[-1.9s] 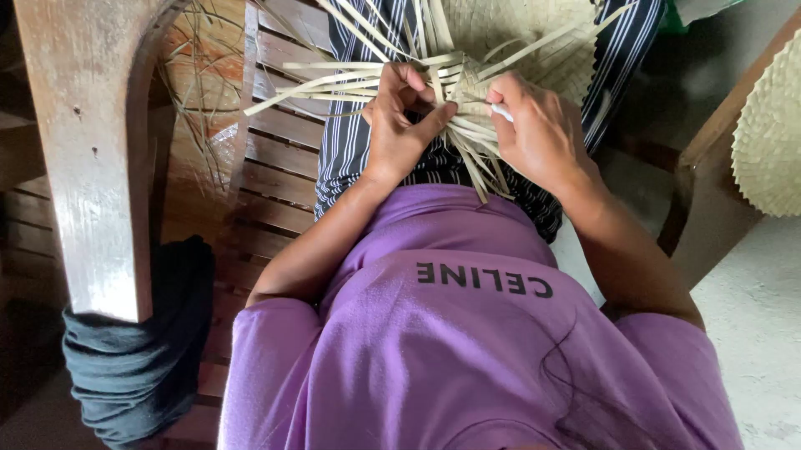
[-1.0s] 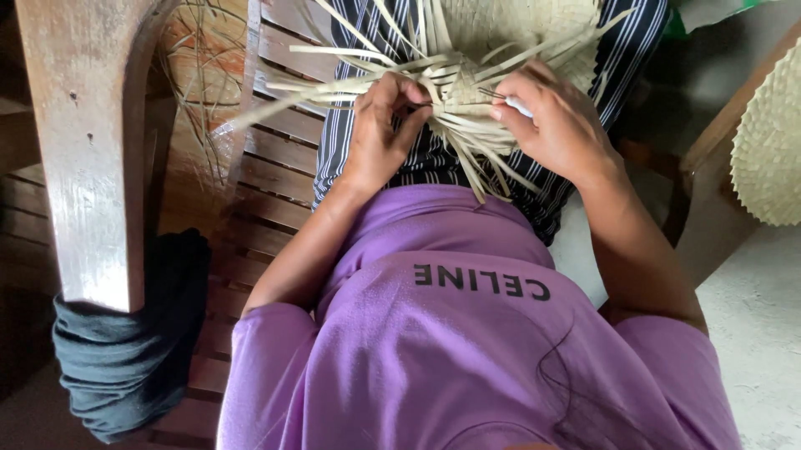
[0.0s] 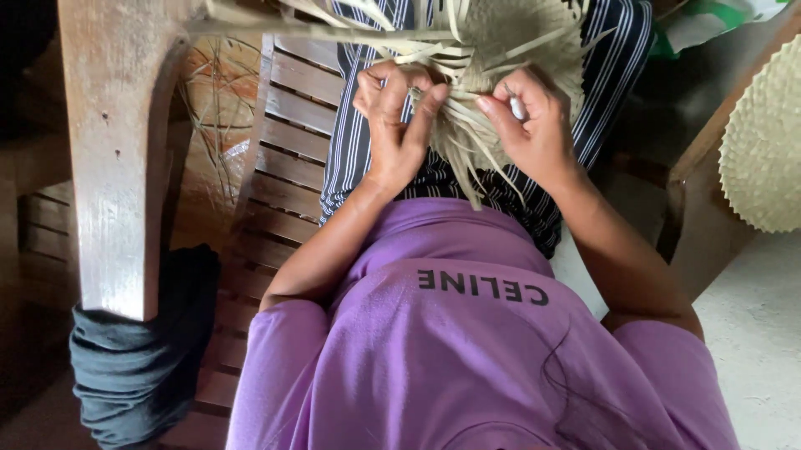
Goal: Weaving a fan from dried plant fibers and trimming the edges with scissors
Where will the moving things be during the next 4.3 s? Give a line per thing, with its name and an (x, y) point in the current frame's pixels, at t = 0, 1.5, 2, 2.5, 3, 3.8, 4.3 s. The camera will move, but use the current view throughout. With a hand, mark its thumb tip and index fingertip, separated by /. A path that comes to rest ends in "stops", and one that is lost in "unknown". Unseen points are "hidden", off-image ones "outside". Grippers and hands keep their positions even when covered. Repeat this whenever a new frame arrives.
partly woven straw piece with loose strips: (466, 82) (449, 77) (445, 76) (445, 78) (456, 81) (454, 85) (441, 84)
small white-handled metal pick: (514, 106) (466, 93) (467, 106) (466, 118) (506, 68) (514, 56) (463, 85)
left hand: (444, 92)/(434, 94) (419, 102)/(405, 91) (441, 95)/(435, 75) (417, 93)/(413, 101) (426, 98)/(425, 107) (421, 103)/(430, 97) (427, 93)/(425, 104)
right hand: (485, 97)/(499, 110) (439, 106)/(435, 84) (434, 110)/(437, 103) (446, 106)/(440, 114) (478, 77)/(488, 53) (476, 60)/(499, 19) (437, 94)/(445, 108)

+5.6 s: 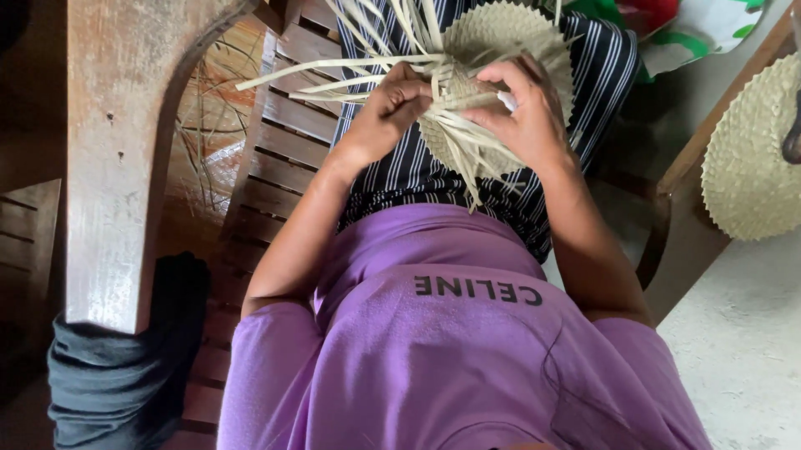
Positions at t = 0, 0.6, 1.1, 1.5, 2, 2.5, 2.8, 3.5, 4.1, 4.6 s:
small white-handled metal pick: (503, 99) (501, 113) (495, 111) (499, 108) (511, 90) (474, 57) (466, 49) hidden hidden hidden
left hand: (430, 102)/(438, 110) (448, 94)/(428, 110) (417, 91)/(420, 84) (435, 86)/(424, 82) (431, 90)/(422, 99) (438, 80)/(433, 86) (440, 90)/(427, 96) (440, 95)/(437, 104) (431, 87)/(427, 101) (446, 94)/(434, 100)
right hand: (462, 114)/(482, 79) (463, 115)/(494, 91) (450, 112)/(496, 99) (461, 115)/(496, 100) (482, 92)/(493, 80) (438, 79)/(438, 72) (435, 60)/(439, 58) (498, 79)/(484, 70) (501, 98)/(468, 80) (487, 111)/(460, 79)

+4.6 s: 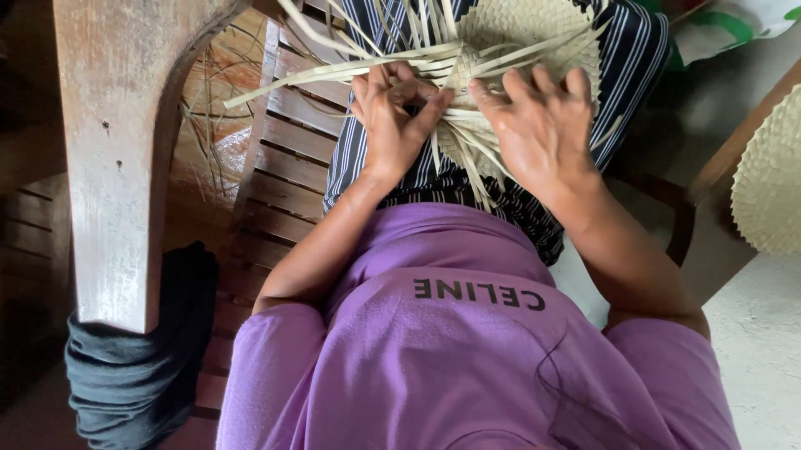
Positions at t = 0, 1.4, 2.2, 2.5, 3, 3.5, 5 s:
left hand: (452, 95)/(439, 100) (443, 95)/(432, 109) (443, 94)/(429, 109) (436, 104)/(439, 106) (423, 98)/(424, 113) (434, 103)/(435, 115) (431, 105)/(434, 92)
right hand: (497, 112)/(468, 77) (507, 100)/(470, 85) (479, 96)/(462, 91) (490, 104)/(465, 91) (487, 101)/(457, 98) (476, 106)/(463, 100) (479, 95)/(476, 97)

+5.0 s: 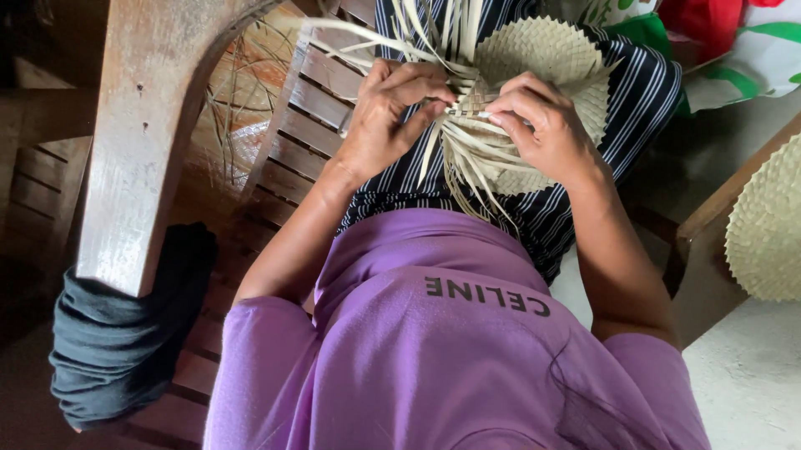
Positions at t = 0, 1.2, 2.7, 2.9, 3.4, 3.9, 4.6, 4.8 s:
partly woven straw piece with loose strips: (473, 108) (475, 110) (463, 111) (463, 111) (476, 114) (477, 114) (499, 118) (502, 119)
left hand: (449, 112)/(453, 100) (442, 135)/(453, 120) (436, 119)/(427, 117) (436, 123)/(428, 123) (460, 123)/(449, 130) (457, 125)/(446, 131) (470, 120)/(474, 122) (479, 122)/(480, 124)
right hand: (495, 109)/(491, 110) (493, 117)/(492, 116) (490, 120)/(485, 116) (487, 125)/(485, 120) (494, 131)/(490, 123) (496, 137)/(491, 126) (522, 140)/(507, 123) (530, 146)/(516, 124)

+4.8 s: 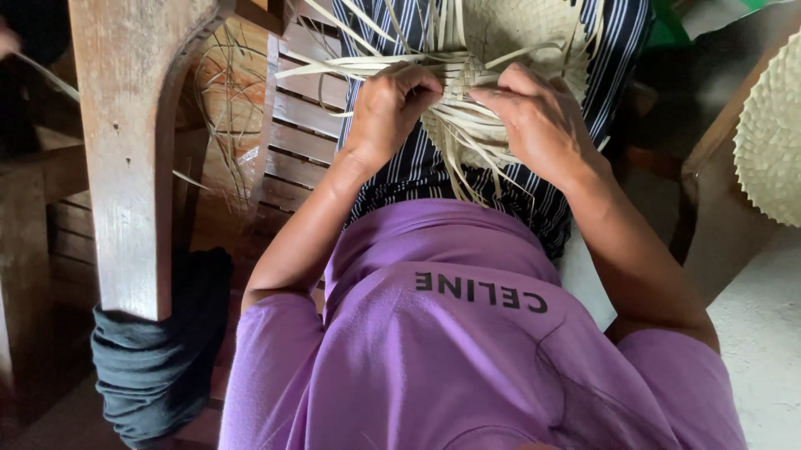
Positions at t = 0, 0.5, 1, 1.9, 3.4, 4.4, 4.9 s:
partly woven straw piece with loose strips: (461, 85) (466, 85) (472, 88) (470, 109) (477, 121) (457, 105) (467, 106)
small white-handled metal pick: hidden hidden hidden (509, 104) (514, 111) (486, 107) (478, 114)
left hand: (437, 92)/(437, 94) (439, 95)/(434, 95) (453, 85)/(450, 87) (448, 122)/(435, 125) (445, 141)/(459, 123) (454, 86)/(452, 65) (467, 84)/(463, 85)
right hand: (497, 107)/(476, 87) (514, 110)/(478, 89) (541, 131)/(490, 93) (488, 124)/(487, 119) (495, 127)/(504, 132) (478, 89)/(472, 80) (488, 77)/(486, 74)

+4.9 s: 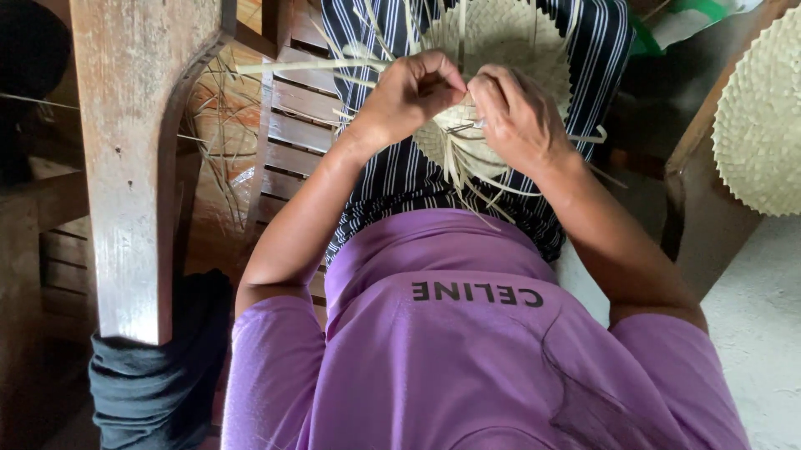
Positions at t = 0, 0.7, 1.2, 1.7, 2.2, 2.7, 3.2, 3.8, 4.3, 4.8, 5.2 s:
partly woven straw piece with loose strips: (463, 117) (459, 125) (454, 132) (455, 133) (455, 124) (461, 122) (466, 117) (463, 119) (456, 130) (457, 138) (457, 145)
small white-handled metal pick: (473, 125) (502, 105) (488, 114) (494, 112) (478, 134) (487, 101) (476, 137) (464, 144) (455, 148) (455, 156) (475, 152)
left hand: (462, 97)/(460, 97) (424, 132)/(428, 120) (433, 140)/(427, 128) (437, 143)/(430, 141) (449, 128)/(442, 125) (462, 126)/(454, 119) (459, 112)/(454, 109) (453, 130)/(448, 132) (459, 136)/(451, 138) (464, 140)/(453, 140) (453, 132)/(456, 126)
right hand: (481, 90)/(479, 87) (481, 123)/(477, 113) (463, 124)/(462, 126) (469, 129)/(476, 120) (470, 129)/(457, 119) (462, 115)/(469, 115) (483, 117)/(479, 110) (462, 135)/(460, 132) (463, 131)/(464, 131) (475, 137)/(472, 137) (484, 134)/(467, 105)

